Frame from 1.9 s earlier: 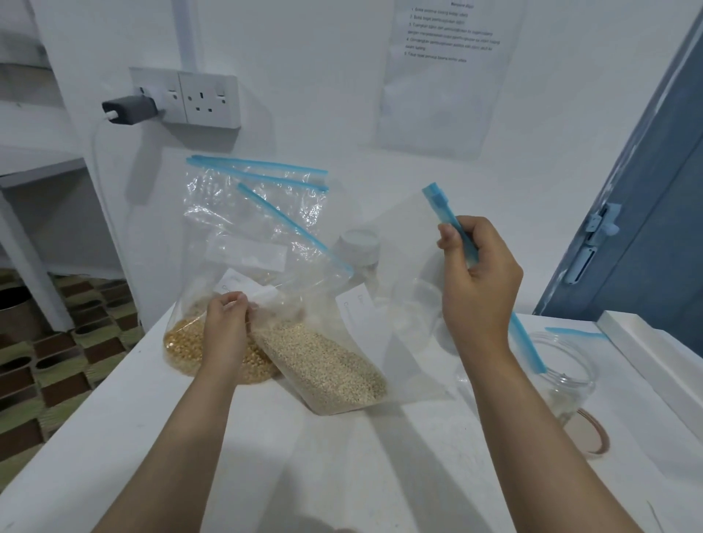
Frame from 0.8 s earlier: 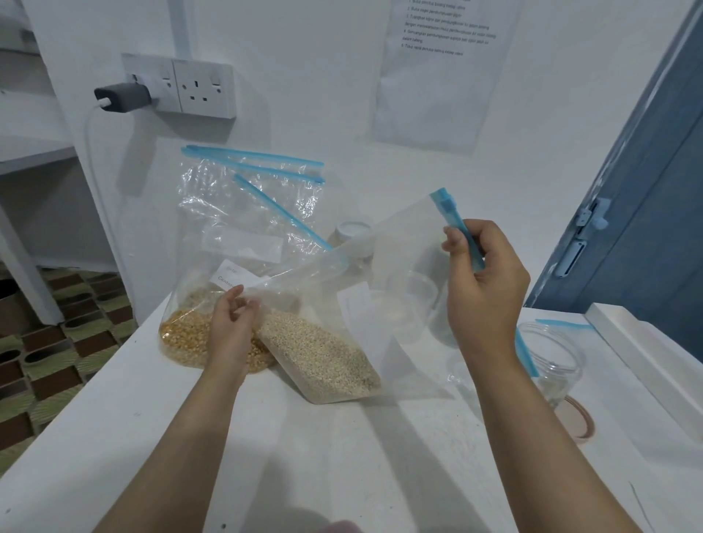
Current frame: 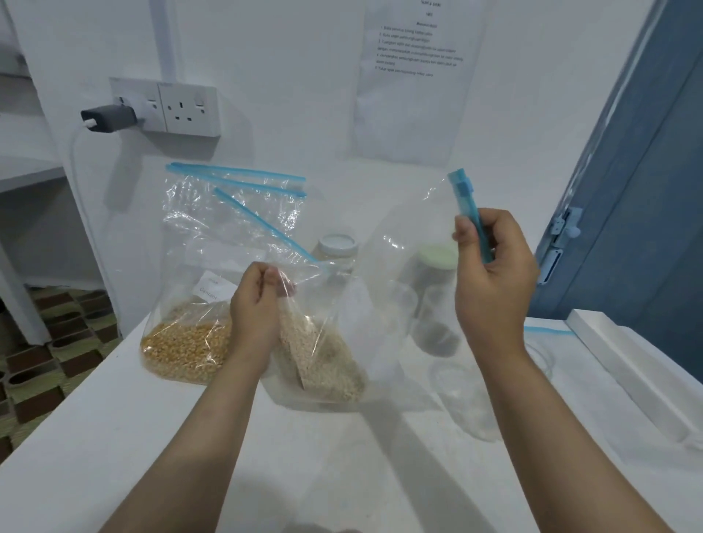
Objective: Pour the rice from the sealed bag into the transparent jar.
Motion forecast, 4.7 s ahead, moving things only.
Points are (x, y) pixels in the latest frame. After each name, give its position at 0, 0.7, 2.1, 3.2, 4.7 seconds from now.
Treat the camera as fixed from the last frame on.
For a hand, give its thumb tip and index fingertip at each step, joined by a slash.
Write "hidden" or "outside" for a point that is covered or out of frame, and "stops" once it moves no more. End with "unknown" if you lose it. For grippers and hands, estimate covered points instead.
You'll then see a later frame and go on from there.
clear zip bag of rice with blue seal: (368, 313) (414, 224) (455, 234) (472, 230) (478, 230)
left hand: (270, 267)/(282, 282) (271, 161)/(285, 158) (320, 114)/(331, 120) (352, 87)/(365, 96) (377, 78)/(390, 87)
right hand: (465, 220)/(459, 231) (586, 108)/(567, 127) (624, 184)/(607, 198) (636, 209)/(628, 204) (640, 219)/(631, 209)

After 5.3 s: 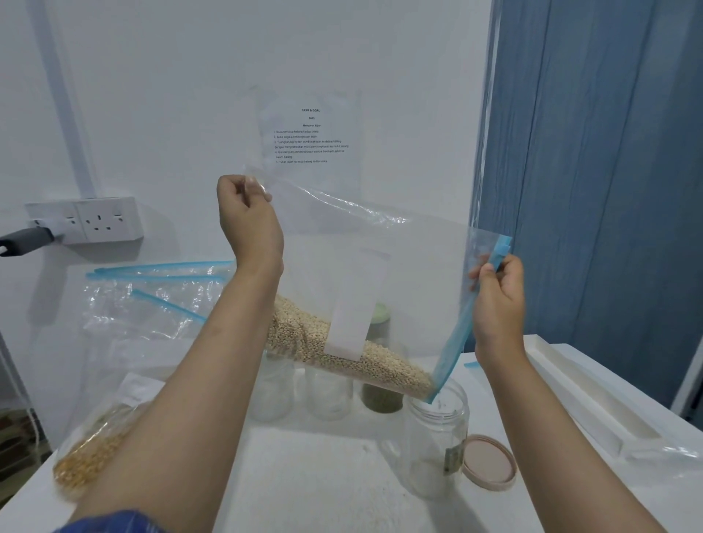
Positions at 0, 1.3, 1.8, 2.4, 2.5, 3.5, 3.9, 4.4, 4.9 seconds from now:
left hand: (246, 183)/(255, 188) (259, 179)/(267, 186) (257, 177)/(264, 184) (257, 177)/(263, 184) (257, 177)/(264, 184) (259, 174)/(266, 181) stops
right hand: (489, 262)/(481, 256) (497, 274)/(491, 265) (496, 268)/(487, 261) (491, 265)/(481, 260) (490, 264)/(480, 260) (499, 272)/(491, 266) (499, 273)/(489, 267) (500, 277)/(490, 271) (502, 277)/(493, 272)

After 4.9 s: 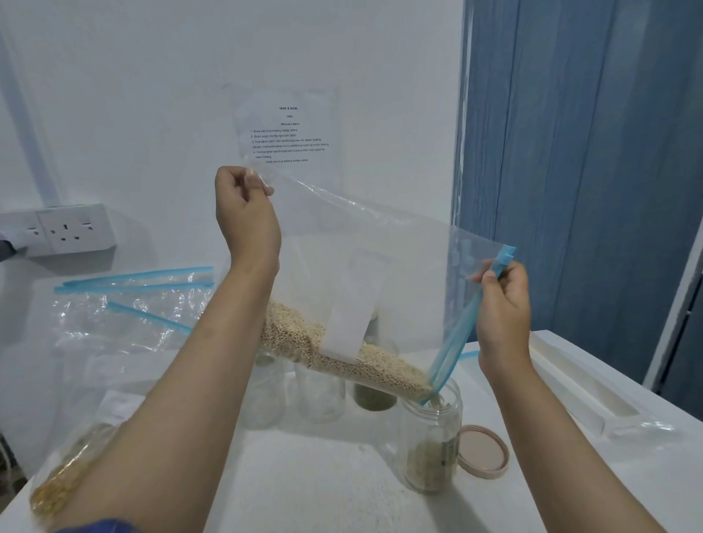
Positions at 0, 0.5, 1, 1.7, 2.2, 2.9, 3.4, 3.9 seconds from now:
left hand: (246, 176)/(253, 181) (246, 178)/(253, 183) (250, 177)/(257, 182) (251, 177)/(258, 182) (254, 178)/(261, 181) stops

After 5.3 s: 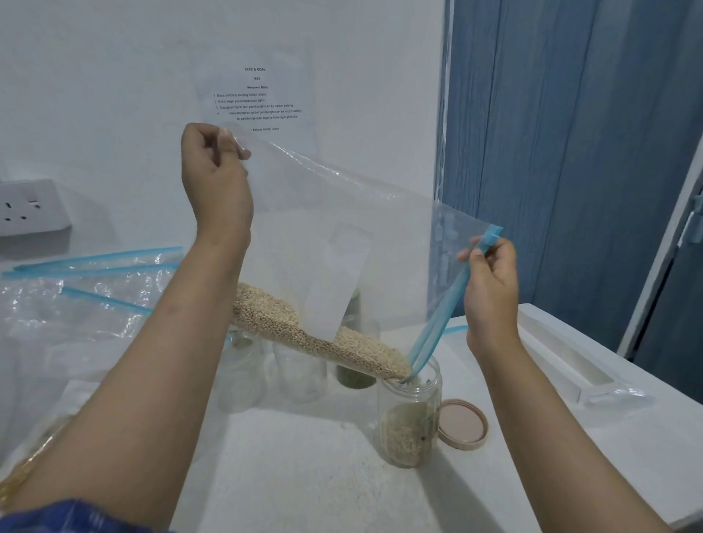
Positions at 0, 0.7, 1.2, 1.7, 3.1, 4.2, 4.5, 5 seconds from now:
left hand: (218, 135)/(226, 142) (222, 138)/(229, 143) (224, 137)/(231, 142) (223, 138)/(231, 143) (230, 134)/(238, 137) (230, 129)/(239, 134) stops

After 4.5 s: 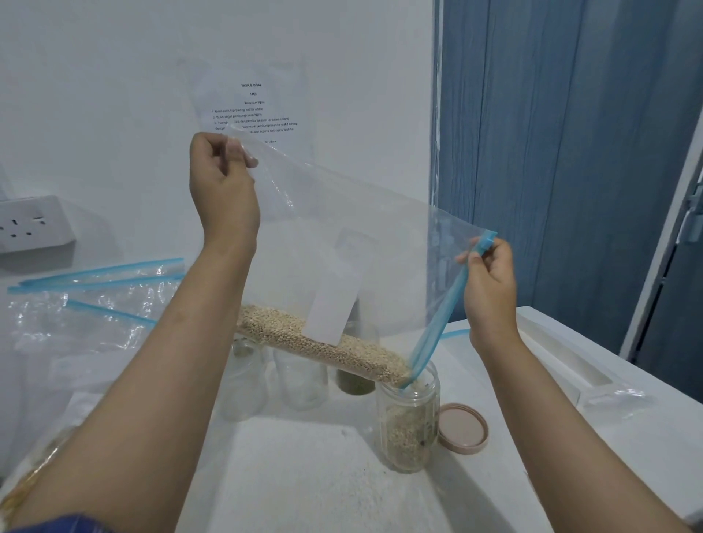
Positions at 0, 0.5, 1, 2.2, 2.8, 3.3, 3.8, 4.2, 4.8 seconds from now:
left hand: (227, 145)/(233, 150) (226, 143)/(234, 147) (229, 143)/(237, 147) (246, 145)/(248, 155) (261, 151)/(264, 156) (257, 148)/(257, 154) (256, 151)/(253, 154) (251, 150)/(253, 155) (251, 150)/(247, 155)

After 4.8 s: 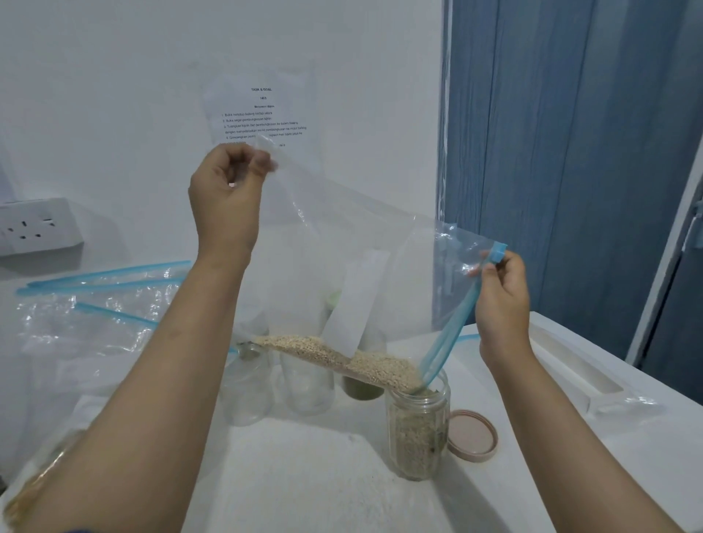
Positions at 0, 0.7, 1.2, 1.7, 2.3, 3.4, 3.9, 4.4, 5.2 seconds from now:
left hand: (266, 154)/(262, 158) (269, 148)/(271, 151) (266, 151)/(270, 155) (281, 151)/(276, 149) (284, 152)/(282, 152) (274, 153)/(272, 155) (285, 154)/(283, 156) (275, 152)/(272, 154) (285, 161)/(283, 161)
right hand: (488, 262)/(480, 256) (498, 264)/(488, 257) (499, 267)/(489, 263) (501, 268)/(490, 261) (498, 268)/(489, 263) stops

